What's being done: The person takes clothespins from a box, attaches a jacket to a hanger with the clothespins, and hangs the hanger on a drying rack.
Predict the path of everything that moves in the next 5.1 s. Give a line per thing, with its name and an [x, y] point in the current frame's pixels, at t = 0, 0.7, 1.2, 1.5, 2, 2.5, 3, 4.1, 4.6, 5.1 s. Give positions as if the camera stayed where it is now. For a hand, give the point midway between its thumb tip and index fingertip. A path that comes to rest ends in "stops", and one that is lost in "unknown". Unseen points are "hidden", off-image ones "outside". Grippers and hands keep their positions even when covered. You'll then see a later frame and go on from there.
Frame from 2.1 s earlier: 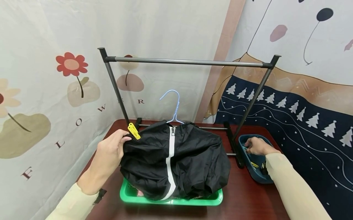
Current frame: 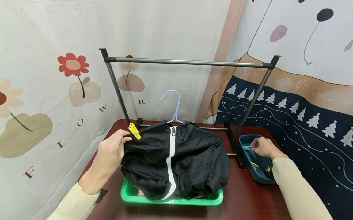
teal clothespin: [248, 147] [249, 139] [247, 134] [242, 130] [234, 126] [227, 127] [218, 129] [209, 131] [205, 130] [202, 132]
right hand: [248, 149] [248, 139] [245, 134] [241, 130] [233, 126] [226, 127] [219, 129] [210, 128] [205, 128] [202, 128]

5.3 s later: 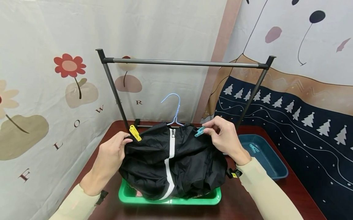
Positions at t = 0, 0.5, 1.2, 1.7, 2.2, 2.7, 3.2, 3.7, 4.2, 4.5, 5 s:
light blue hanger: [175, 120] [176, 121] [176, 121] [175, 121] [175, 121] [175, 121] [175, 121] [176, 121] [177, 120] [178, 118] [184, 114]
teal clothespin: [200, 131] [200, 131] [201, 131] [202, 130] [202, 130] [202, 130] [202, 130] [203, 131] [205, 130] [207, 129] [212, 126]
yellow clothespin: [135, 133] [135, 133] [135, 133] [135, 133] [135, 133] [135, 133] [135, 133] [135, 133] [136, 133] [138, 132] [146, 125]
left hand: [125, 139] [126, 139] [126, 139] [125, 139] [126, 139] [125, 139] [125, 139] [125, 139] [127, 138] [127, 137] [118, 135]
right hand: [199, 128] [199, 128] [200, 129] [206, 130] [208, 134] [203, 137] [201, 138] [201, 141] [205, 141] [207, 140] [212, 138]

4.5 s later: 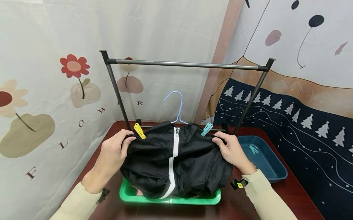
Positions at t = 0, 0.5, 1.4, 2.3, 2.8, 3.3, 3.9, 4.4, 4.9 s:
black jacket with white zipper: [176, 160] [178, 157] [185, 149] [191, 144] [191, 142] [191, 143] [189, 145] [188, 148] [187, 150]
light blue hanger: [179, 119] [185, 114] [203, 101] [214, 96] [216, 94] [216, 96] [210, 97] [207, 101] [203, 106]
teal clothespin: [207, 129] [212, 127] [228, 120] [237, 116] [239, 115] [239, 115] [236, 116] [233, 119] [230, 122]
yellow clothespin: [140, 131] [147, 124] [167, 103] [179, 96] [182, 93] [182, 94] [177, 99] [175, 104] [172, 110]
left hand: [129, 136] [120, 134] [129, 140] [150, 156] [167, 173] [168, 171] [176, 179] [175, 175] [174, 172]
right hand: [207, 140] [212, 138] [226, 132] [235, 128] [237, 126] [237, 127] [235, 128] [233, 131] [230, 133]

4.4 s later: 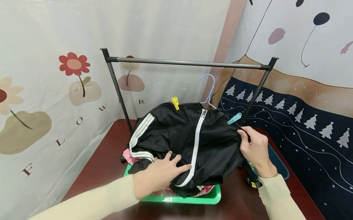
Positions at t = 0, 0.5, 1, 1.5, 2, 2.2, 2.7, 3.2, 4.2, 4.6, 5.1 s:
black jacket with white zipper: [188, 147] [187, 150] [189, 147] [190, 145] [189, 148] [189, 147] [192, 142] [203, 135] [223, 129] [228, 126] [227, 134]
light blue hanger: [208, 100] [204, 105] [207, 104] [210, 103] [209, 105] [209, 105] [211, 103] [218, 97] [237, 90] [242, 89] [236, 95]
teal clothespin: [234, 119] [231, 121] [233, 120] [236, 121] [234, 122] [233, 122] [237, 121] [243, 119] [260, 117] [263, 116] [258, 119]
yellow clothespin: [175, 103] [173, 110] [175, 107] [179, 105] [177, 108] [177, 108] [180, 105] [186, 98] [202, 86] [208, 84] [205, 92]
left hand: [175, 174] [175, 171] [170, 161] [169, 153] [169, 170] [170, 161] [173, 143] [188, 130] [220, 126] [228, 131] [222, 145]
right hand: [234, 131] [231, 133] [232, 133] [235, 133] [234, 133] [233, 133] [236, 133] [242, 131] [258, 129] [260, 128] [256, 131]

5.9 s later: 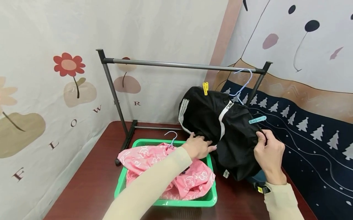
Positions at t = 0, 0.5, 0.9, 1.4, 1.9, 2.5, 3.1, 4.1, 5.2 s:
black jacket with white zipper: [223, 131] [222, 133] [222, 134] [220, 135] [219, 135] [220, 135] [219, 135] [220, 131] [217, 120]
light blue hanger: [238, 94] [236, 97] [237, 97] [234, 99] [233, 99] [233, 99] [232, 97] [232, 93] [228, 78]
teal clothespin: [258, 120] [255, 121] [257, 123] [253, 123] [253, 123] [253, 123] [252, 121] [253, 117] [250, 101]
yellow clothespin: [206, 89] [205, 91] [206, 91] [201, 94] [202, 94] [201, 95] [201, 93] [201, 89] [197, 76]
left hand: [210, 146] [200, 150] [191, 148] [172, 136] [148, 117] [111, 97] [109, 94] [113, 99] [112, 99]
right hand: [254, 132] [253, 133] [254, 135] [251, 135] [251, 136] [250, 135] [250, 134] [251, 129] [248, 112]

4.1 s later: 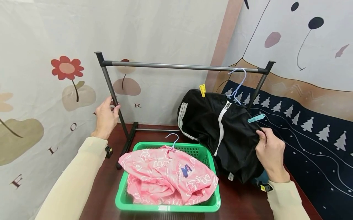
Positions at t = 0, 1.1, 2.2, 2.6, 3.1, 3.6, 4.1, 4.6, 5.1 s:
black jacket with white zipper: [222, 133] [220, 122] [213, 128] stops
light blue hanger: [234, 94] [230, 78] [213, 90] stops
teal clothespin: [256, 118] [254, 102] [237, 106] stops
yellow clothespin: [202, 90] [198, 77] [185, 91] [187, 89] stops
right hand: [255, 130] [252, 113] [238, 115] [238, 117] [241, 118] [243, 121] [246, 126] [248, 135] [243, 143]

